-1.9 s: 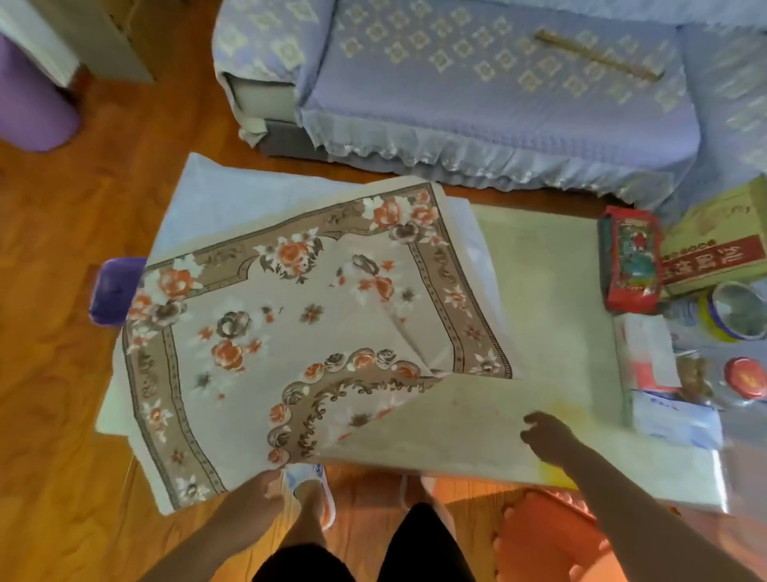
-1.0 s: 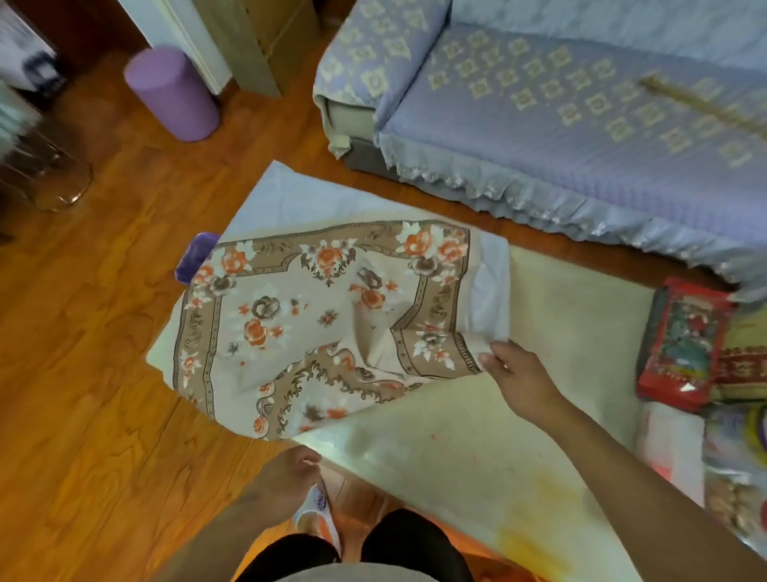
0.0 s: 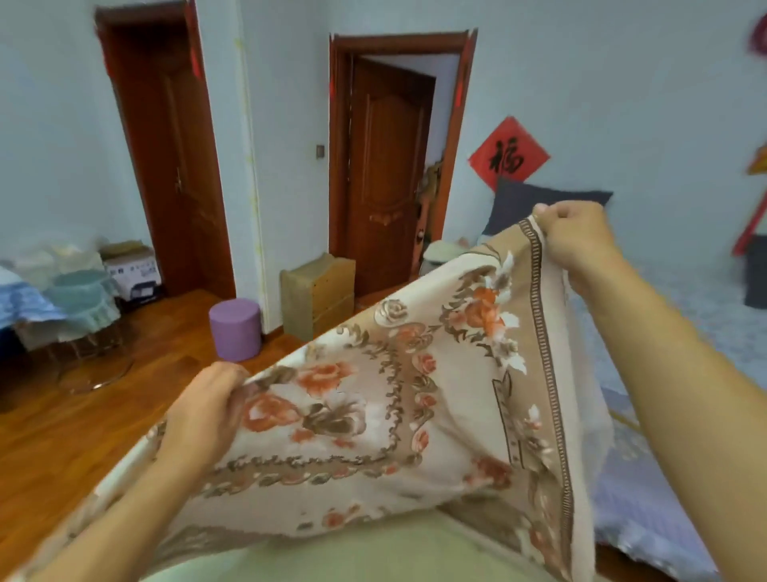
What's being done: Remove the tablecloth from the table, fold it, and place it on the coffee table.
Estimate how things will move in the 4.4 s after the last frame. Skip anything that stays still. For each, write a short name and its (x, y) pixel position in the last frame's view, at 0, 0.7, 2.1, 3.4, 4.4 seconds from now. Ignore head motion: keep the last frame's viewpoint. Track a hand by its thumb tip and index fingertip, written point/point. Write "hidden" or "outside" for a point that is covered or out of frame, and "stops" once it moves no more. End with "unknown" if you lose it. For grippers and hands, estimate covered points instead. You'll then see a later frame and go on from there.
beige floral tablecloth: (407, 420) (396, 381) (429, 355) (452, 334) (425, 360)
left hand: (241, 389)/(243, 392) (313, 284)/(300, 226) (376, 204)/(392, 214) (426, 188)/(434, 200) (374, 208)/(377, 219)
right hand: (536, 205)/(543, 237) (510, 202)/(517, 182) (541, 107)/(530, 128) (483, 104)/(509, 60) (432, 198)/(446, 208)

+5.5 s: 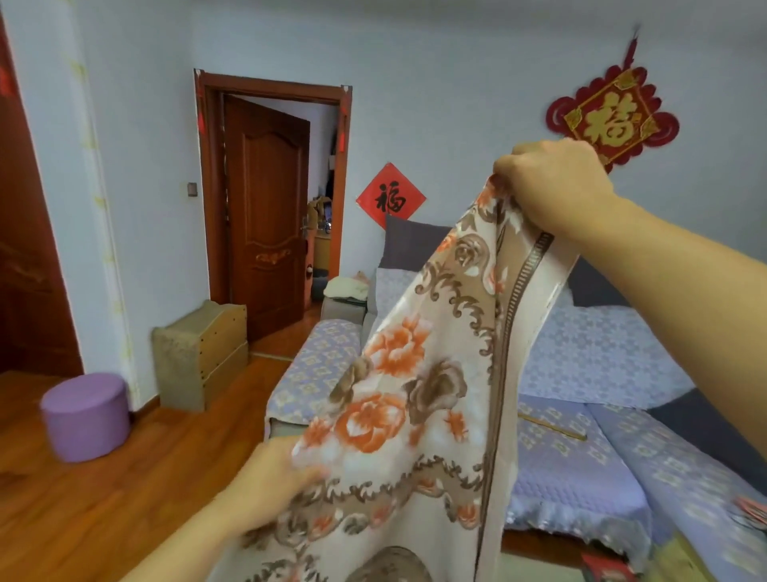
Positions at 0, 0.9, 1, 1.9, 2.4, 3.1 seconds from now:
beige floral tablecloth: (419, 426) (470, 415) (474, 411) (485, 423) (492, 417) (543, 428)
left hand: (329, 472)/(326, 469) (376, 385)/(371, 367) (376, 386)/(383, 386) (408, 379)/(401, 395) (414, 468)/(412, 431) (473, 476)/(462, 479)
right hand: (529, 180)/(516, 175) (443, 219)/(462, 208) (461, 215)/(476, 206) (571, 200)/(559, 202) (562, 196)/(554, 199) (584, 173)/(580, 175)

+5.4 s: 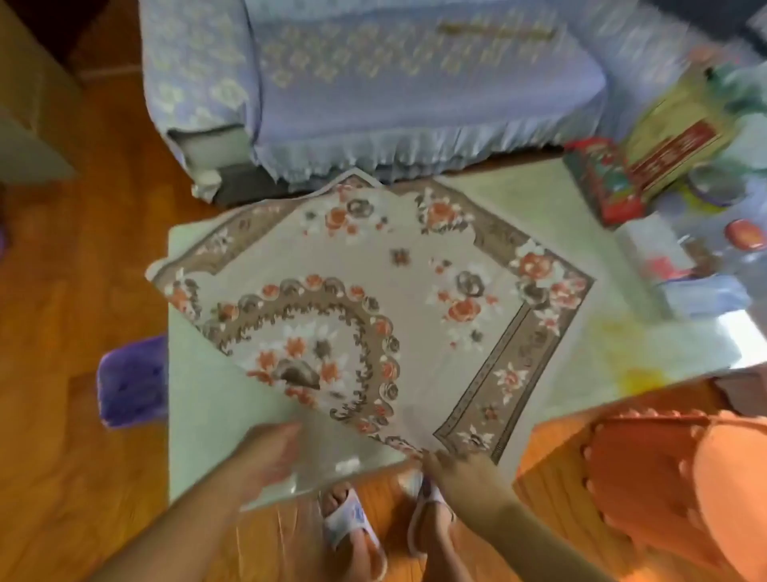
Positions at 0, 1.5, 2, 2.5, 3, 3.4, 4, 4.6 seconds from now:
beige floral tablecloth: hidden (393, 364) (413, 356) (436, 347) (461, 341) (500, 336) (493, 332) (519, 356)

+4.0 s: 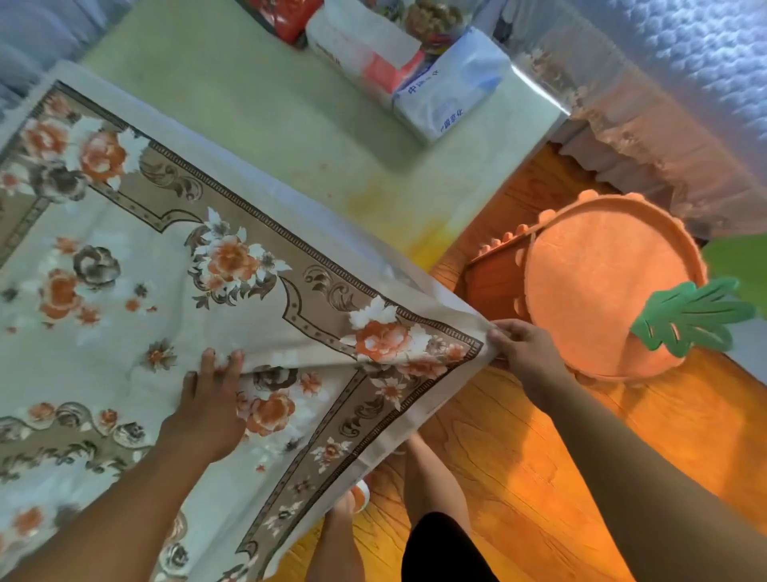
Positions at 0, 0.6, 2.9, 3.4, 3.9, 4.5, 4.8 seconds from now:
beige floral tablecloth: (174, 342) (244, 339) (148, 379) (5, 435) (33, 362) (2, 379) outside
left hand: (245, 409)/(233, 350) (325, 258)/(299, 219) outside outside outside outside outside
right hand: (490, 330)/(481, 331) (500, 319)/(491, 325) (358, 323)/(361, 319) (232, 308)/(227, 315) (309, 365)/(307, 371) (320, 369)/(313, 354) (333, 368)/(335, 362)

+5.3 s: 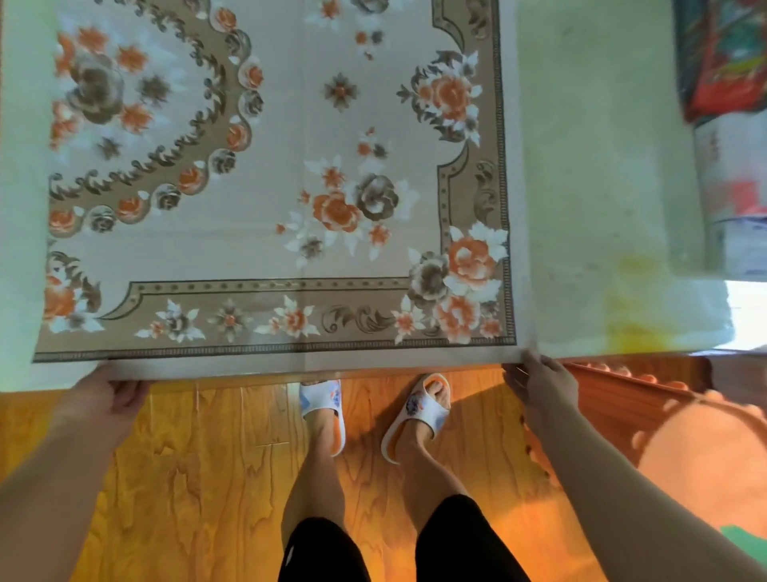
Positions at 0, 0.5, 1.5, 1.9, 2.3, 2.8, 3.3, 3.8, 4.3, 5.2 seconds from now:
beige floral tablecloth: (294, 162) (308, 173) (298, 167) (298, 166) (300, 191) (304, 344) (308, 487) (310, 301) (316, 254) (285, 237)
left hand: (119, 361)/(121, 355) (154, 365)/(155, 358) (161, 364)/(164, 363) (171, 372)/(167, 370) (149, 426)/(149, 423) outside outside (129, 238)/(142, 234) (197, 129)/(206, 153) (149, 132)/(149, 99)
right hand: (526, 353)/(520, 356) (521, 355)/(526, 356) (532, 345)/(528, 355) (502, 352)/(506, 352) (517, 414)/(521, 412) (584, 545)/(582, 542) (683, 561)/(682, 567) (513, 238)/(511, 228) (501, 134)/(495, 149) (315, 137)/(323, 115)

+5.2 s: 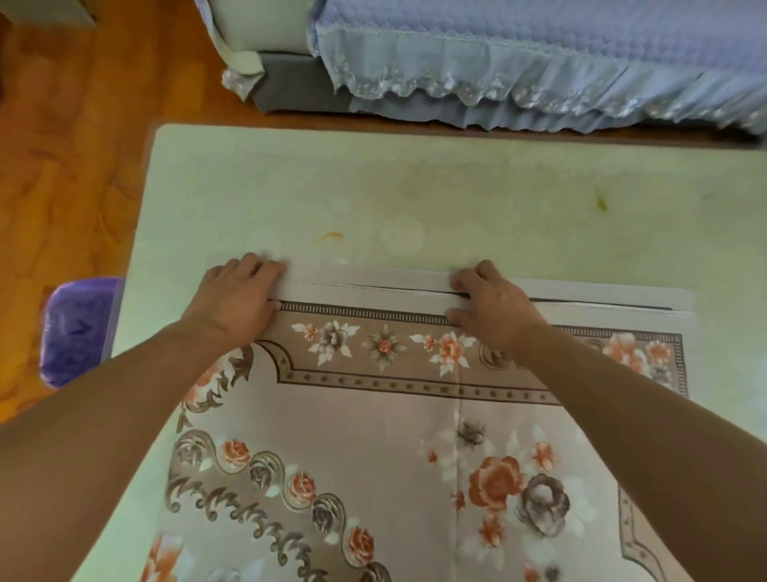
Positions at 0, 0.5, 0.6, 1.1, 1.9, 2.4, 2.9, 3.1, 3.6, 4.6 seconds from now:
beige floral tablecloth: (413, 426) (411, 413) (412, 412) (412, 406) (424, 422) (419, 424) (416, 426) (415, 429) (417, 431) (441, 420)
left hand: (275, 300)/(277, 264) (269, 270)/(270, 271) (267, 271)/(267, 270) (267, 260)/(268, 267) (217, 343)/(191, 324) (192, 329)/(191, 328) (199, 350)/(193, 340) (200, 360)/(195, 342) (216, 359)/(207, 310) (435, 355)/(458, 300)
right hand: (449, 312)/(456, 285) (471, 278)/(474, 285) (469, 277)/(475, 283) (468, 284)/(478, 286) (473, 287)/(472, 273) (486, 285)/(477, 277) (484, 283)/(468, 274) (481, 285)/(468, 277) (477, 289)/(469, 280) (649, 297)/(663, 296)

